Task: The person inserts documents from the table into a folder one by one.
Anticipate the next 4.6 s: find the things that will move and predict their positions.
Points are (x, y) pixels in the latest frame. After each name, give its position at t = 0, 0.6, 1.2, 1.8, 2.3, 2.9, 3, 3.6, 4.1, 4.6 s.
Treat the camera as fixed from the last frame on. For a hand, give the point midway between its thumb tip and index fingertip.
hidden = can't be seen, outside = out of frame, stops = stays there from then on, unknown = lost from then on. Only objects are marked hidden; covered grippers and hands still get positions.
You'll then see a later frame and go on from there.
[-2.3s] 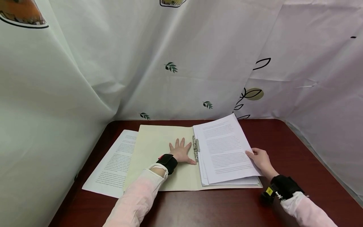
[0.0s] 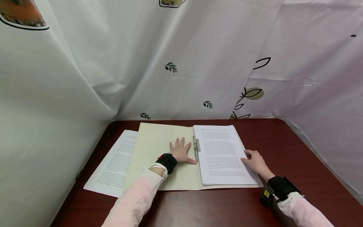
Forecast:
white printed sheet: (117, 163) (117, 163) (118, 164) (116, 165) (118, 148) (124, 100) (132, 95) (167, 106) (186, 117) (191, 128)
left hand: (194, 154) (149, 133) (113, 149) (113, 153) (111, 129) (116, 85) (119, 84) (147, 99) (166, 112) (172, 120)
right hand: (246, 156) (247, 157) (247, 156) (247, 157) (247, 157) (247, 157) (247, 157) (249, 153) (228, 136) (216, 136)

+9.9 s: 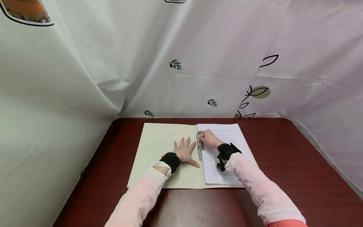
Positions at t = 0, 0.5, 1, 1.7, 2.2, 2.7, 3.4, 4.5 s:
right hand: (198, 135) (194, 137) (197, 149) (202, 160) (205, 163) (202, 162) (204, 164) (235, 151)

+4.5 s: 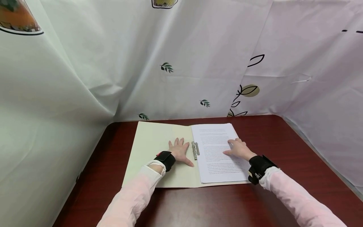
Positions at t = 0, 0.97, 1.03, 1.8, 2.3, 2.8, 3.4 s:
cream folder with metal clip: (191, 155) (190, 155) (190, 155) (196, 151) (200, 148) (212, 146) hidden
white printed sheet: (221, 152) (221, 152) (221, 152) (214, 153) (213, 153) (213, 153) hidden
left hand: (191, 155) (136, 141) (136, 141) unknown
right hand: (229, 149) (231, 149) (231, 149) (224, 149) (225, 147) (235, 133) unknown

